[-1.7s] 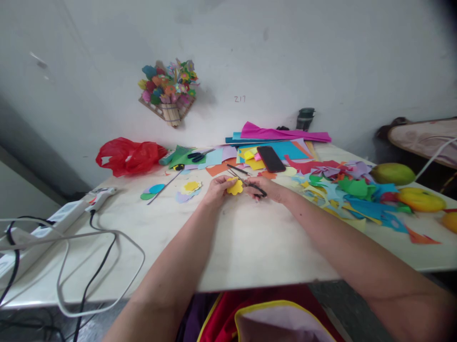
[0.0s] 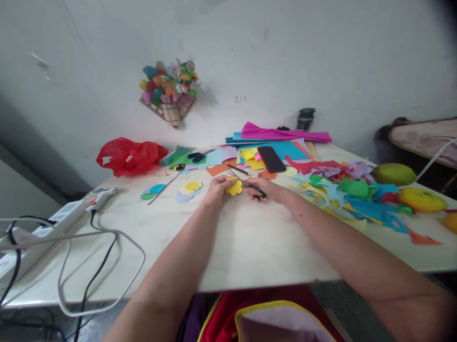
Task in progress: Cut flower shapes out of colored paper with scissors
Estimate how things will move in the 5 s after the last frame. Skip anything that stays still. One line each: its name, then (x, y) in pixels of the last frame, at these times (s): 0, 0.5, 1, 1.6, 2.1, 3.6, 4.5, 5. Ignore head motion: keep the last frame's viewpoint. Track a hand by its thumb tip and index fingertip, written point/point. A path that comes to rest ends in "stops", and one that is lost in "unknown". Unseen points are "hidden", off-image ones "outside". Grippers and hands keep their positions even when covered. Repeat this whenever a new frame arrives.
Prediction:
yellow paper flower cutout: (234, 187) (234, 187) (233, 187) (233, 187) (233, 187) (240, 183) (236, 184) (231, 178)
black-handled metal scissors: (245, 181) (246, 182) (246, 182) (246, 182) (246, 182) (254, 174) (251, 175) (247, 177)
left hand: (238, 179)/(233, 182) (238, 179)/(233, 182) (238, 179)/(234, 182) (238, 179)/(233, 182) (238, 180)/(233, 182) (246, 185)/(241, 179) (243, 183)/(239, 183) (238, 177)/(236, 178)
right hand: (240, 192)/(246, 191) (239, 192)/(246, 191) (240, 193)/(245, 191) (239, 193)/(246, 190) (239, 192)/(246, 191) (248, 182)/(251, 174) (244, 185)/(247, 175) (241, 188)/(244, 183)

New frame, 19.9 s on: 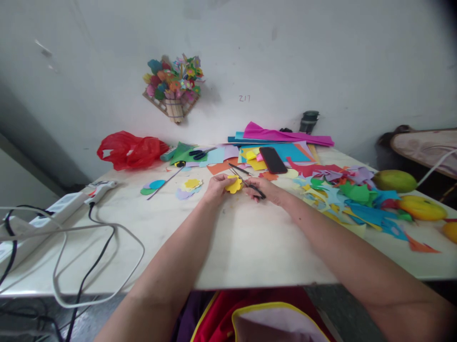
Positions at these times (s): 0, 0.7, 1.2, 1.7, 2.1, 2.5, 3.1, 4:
black-handled metal scissors: (246, 181) (246, 181) (247, 181) (254, 176) (253, 175) (250, 175) (253, 176) (248, 180)
left hand: (238, 179)/(230, 182) (238, 178)/(230, 182) (238, 177)/(232, 180) (243, 182)/(238, 179) (246, 185)/(240, 181) (242, 181)/(238, 180) (245, 184)/(240, 185) (238, 175)/(235, 176)
right hand: (240, 194)/(245, 190) (241, 194)/(245, 190) (241, 191)/(246, 188) (245, 185)/(248, 176) (244, 185)/(248, 175) (242, 186)/(246, 177) (243, 184)/(248, 175) (241, 191)/(246, 188)

